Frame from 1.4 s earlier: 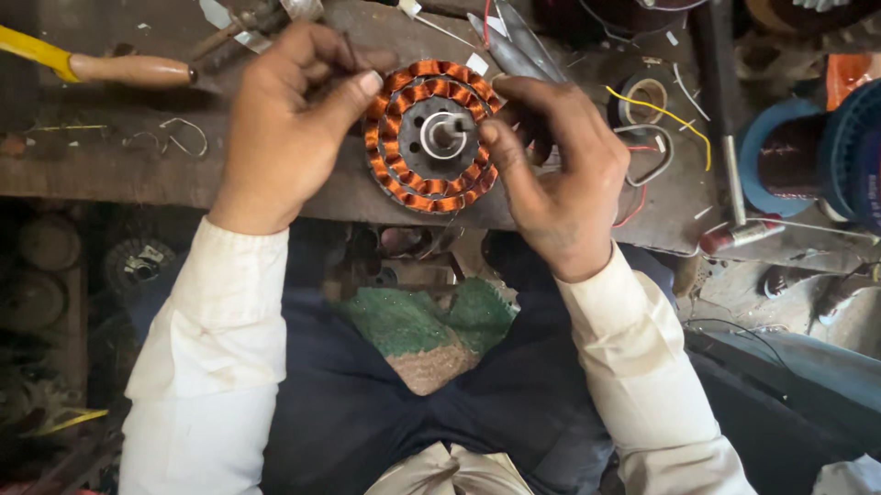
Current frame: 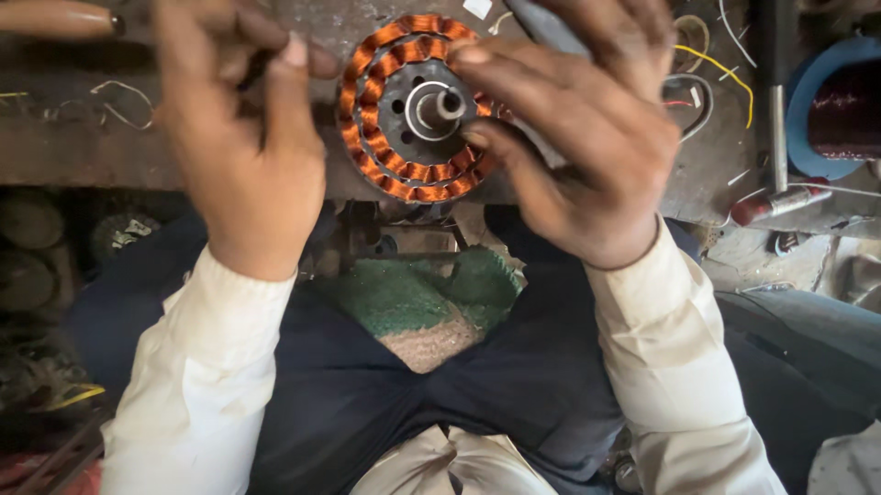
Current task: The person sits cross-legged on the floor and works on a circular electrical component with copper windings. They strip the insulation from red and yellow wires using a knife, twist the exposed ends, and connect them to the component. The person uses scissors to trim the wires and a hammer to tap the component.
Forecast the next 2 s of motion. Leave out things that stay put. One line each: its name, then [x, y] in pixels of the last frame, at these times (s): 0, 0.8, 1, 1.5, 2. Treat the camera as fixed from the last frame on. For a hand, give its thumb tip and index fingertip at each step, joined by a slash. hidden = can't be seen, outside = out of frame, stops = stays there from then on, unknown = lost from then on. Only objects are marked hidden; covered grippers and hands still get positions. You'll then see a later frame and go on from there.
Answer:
circular stator with copper windings: [424, 109] [424, 109] [439, 111] [435, 124] [439, 127]
left hand: [286, 65]/[268, 31] [428, 220]/[443, 194] [437, 220]/[440, 198] [453, 222]/[455, 207] [473, 222]/[488, 201]
right hand: [474, 117]/[485, 64] [492, 225]/[491, 200] [507, 225]/[512, 207] [510, 237]/[524, 214] [480, 259]/[489, 237]

